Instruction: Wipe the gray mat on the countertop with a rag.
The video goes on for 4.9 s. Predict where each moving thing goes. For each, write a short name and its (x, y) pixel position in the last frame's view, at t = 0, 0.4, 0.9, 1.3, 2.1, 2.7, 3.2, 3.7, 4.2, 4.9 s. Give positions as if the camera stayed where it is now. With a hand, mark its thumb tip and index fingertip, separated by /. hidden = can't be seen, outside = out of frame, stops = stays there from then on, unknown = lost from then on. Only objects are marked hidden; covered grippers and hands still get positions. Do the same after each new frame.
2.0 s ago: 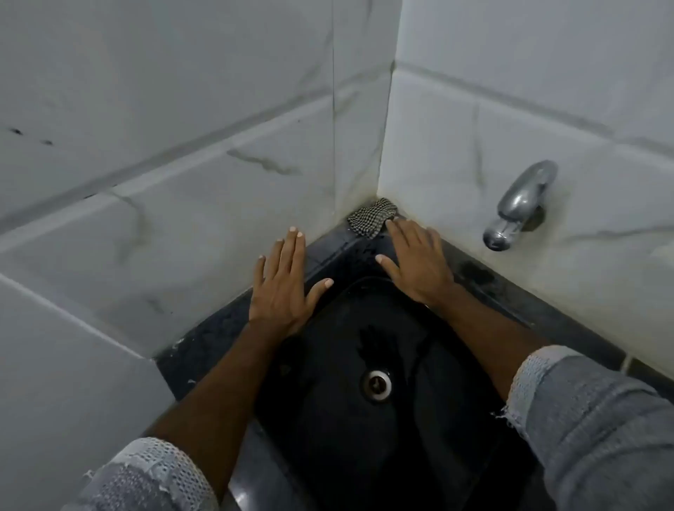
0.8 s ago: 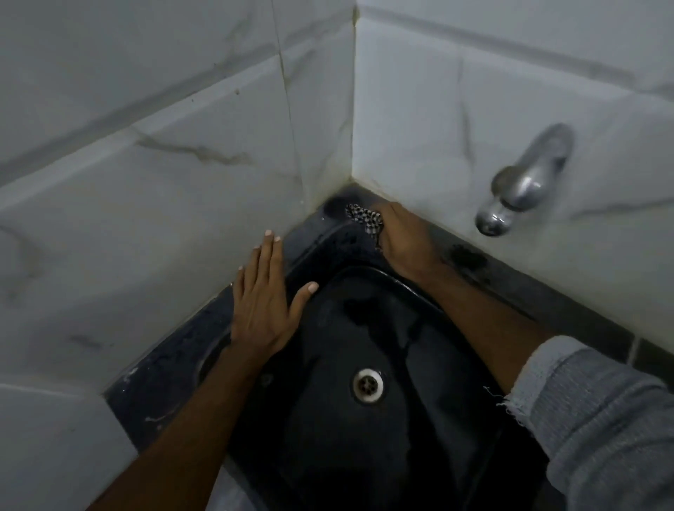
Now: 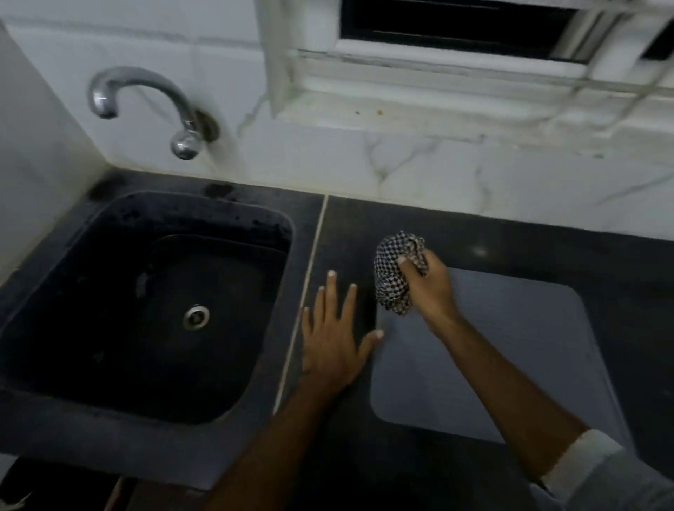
black and white checkered rag: (398, 272) (579, 356) (613, 384) (616, 364) (556, 310) (569, 306) (563, 305) (543, 305) (529, 305) (501, 288)
left hand: (381, 327)/(351, 282) (509, 415)/(477, 343) (499, 420)/(476, 351) (508, 421)/(480, 350) (502, 392)/(490, 315) (502, 392)/(490, 315) (502, 392)/(491, 314) (501, 393)/(491, 314) (500, 393)/(490, 315) (489, 397)/(484, 318)
right hand: (402, 257)/(403, 248) (570, 337)/(577, 328) (603, 365)/(605, 351) (603, 345)/(611, 334) (557, 322)/(541, 299) (573, 318)/(552, 295) (564, 318)/(545, 293) (545, 315)/(525, 293) (532, 313)/(513, 294) (505, 291)/(487, 274)

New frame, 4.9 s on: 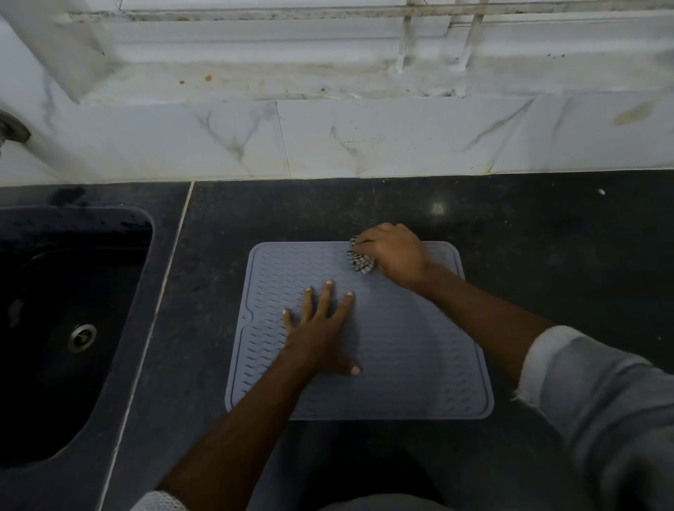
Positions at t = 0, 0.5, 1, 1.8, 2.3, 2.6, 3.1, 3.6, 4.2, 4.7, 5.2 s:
black and white checkered rag: (363, 256) (372, 260) (376, 264) (336, 261) (375, 263) (342, 253) (352, 263) (349, 262) (349, 263) (345, 264) (320, 264)
left hand: (357, 371)/(351, 290) (356, 372)/(352, 290) (355, 372)/(352, 290) (355, 371)/(351, 291) (344, 358)/(334, 282) (320, 368)/(313, 288) (320, 369)/(313, 289) (321, 368)/(313, 289) (320, 368)/(313, 289) (322, 368)/(328, 303) (322, 369)/(328, 305)
right hand: (372, 258)/(353, 242) (376, 262)/(361, 247) (382, 264)/(363, 250) (350, 265)/(324, 250) (388, 268)/(363, 252) (351, 258)/(332, 240) (361, 266)/(341, 251) (359, 266)/(336, 251) (364, 270)/(339, 254) (358, 267)/(335, 251) (331, 269)/(308, 255)

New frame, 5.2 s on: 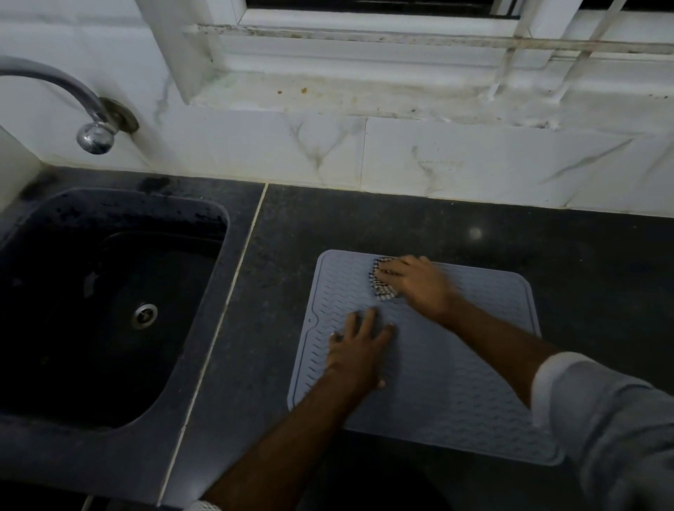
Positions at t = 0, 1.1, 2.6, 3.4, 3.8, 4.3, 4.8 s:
black and white checkered rag: (385, 278) (384, 279) (326, 267) (321, 290) (364, 294) (383, 294) (397, 297)
right hand: (397, 285)/(375, 268) (397, 287)/(373, 268) (340, 276)/(319, 256) (333, 293)/(311, 279) (370, 295)/(350, 282) (394, 298)/(371, 285) (404, 302)/(384, 288)

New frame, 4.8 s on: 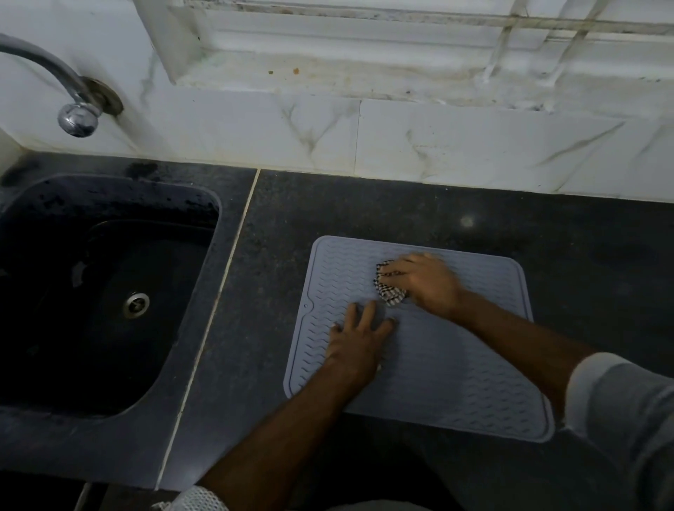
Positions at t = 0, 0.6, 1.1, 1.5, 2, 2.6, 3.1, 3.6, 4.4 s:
black and white checkered rag: (392, 282) (409, 286) (416, 290) (385, 287) (423, 294) (411, 293) (406, 290) (416, 285) (436, 292)
left hand: (377, 367)/(393, 315) (377, 366)/(392, 315) (376, 366)/(391, 316) (375, 367)/(391, 316) (379, 364)/(394, 316) (412, 383)/(415, 314) stops
right hand: (399, 287)/(379, 274) (418, 295)/(400, 276) (428, 301)/(408, 280) (394, 295)/(378, 277) (436, 303)/(416, 281) (418, 305)/(401, 284) (413, 299)/(395, 281) (425, 292)/(407, 275) (443, 303)/(425, 283)

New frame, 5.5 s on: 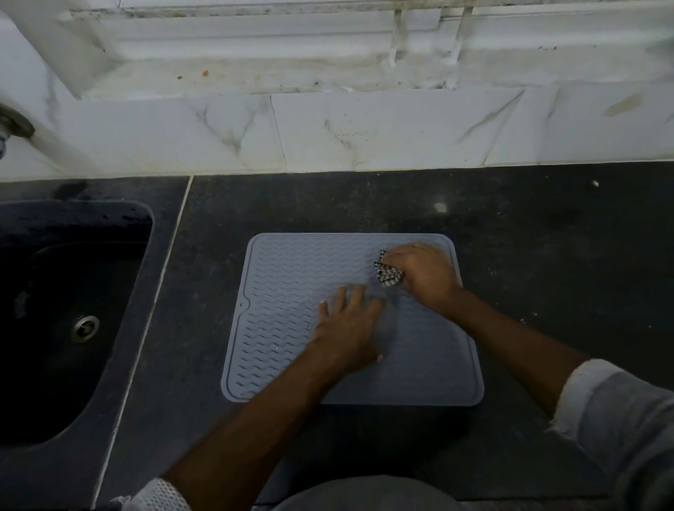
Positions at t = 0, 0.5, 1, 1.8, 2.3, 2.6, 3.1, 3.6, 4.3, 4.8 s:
black and white checkered rag: (390, 270) (403, 273) (409, 275) (423, 272) (442, 276) (411, 281) (399, 279) (442, 285) (437, 294) (425, 295)
left hand: (381, 356)/(382, 293) (377, 372)/(387, 304) (380, 371)/(388, 303) (379, 371)/(388, 302) (379, 371)/(388, 302) (380, 372)/(388, 303) (380, 371)/(389, 303) (379, 370)/(387, 302) (378, 369)/(397, 318) (377, 368)/(395, 318)
right hand: (390, 274)/(382, 255) (412, 283)/(394, 264) (421, 293)/(402, 273) (436, 288)/(416, 268) (455, 294)/(436, 272) (422, 298)/(404, 277) (414, 296)/(392, 275) (455, 302)/(435, 280) (450, 311)/(427, 289) (441, 310)/(417, 290)

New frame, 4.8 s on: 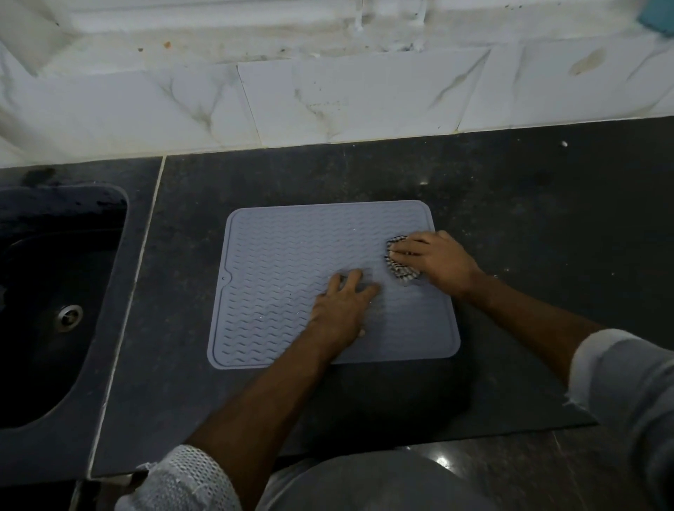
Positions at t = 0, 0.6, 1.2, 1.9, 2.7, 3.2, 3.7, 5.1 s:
black and white checkered rag: (402, 258) (413, 260) (413, 259) (350, 261) (386, 262) (373, 262) (366, 257) (378, 265)
left hand: (359, 330)/(375, 282) (359, 331)/(375, 281) (358, 331)/(375, 281) (340, 333)/(339, 279) (340, 335)/(339, 279) (341, 333)/(339, 278) (341, 334)/(339, 279) (322, 328)/(324, 273)
right hand: (418, 272)/(394, 254) (425, 273)/(402, 254) (425, 274)/(404, 254) (357, 265)/(337, 252) (394, 276)/(375, 255) (381, 267)/(363, 253) (367, 261)/(356, 248) (383, 279)/(370, 255)

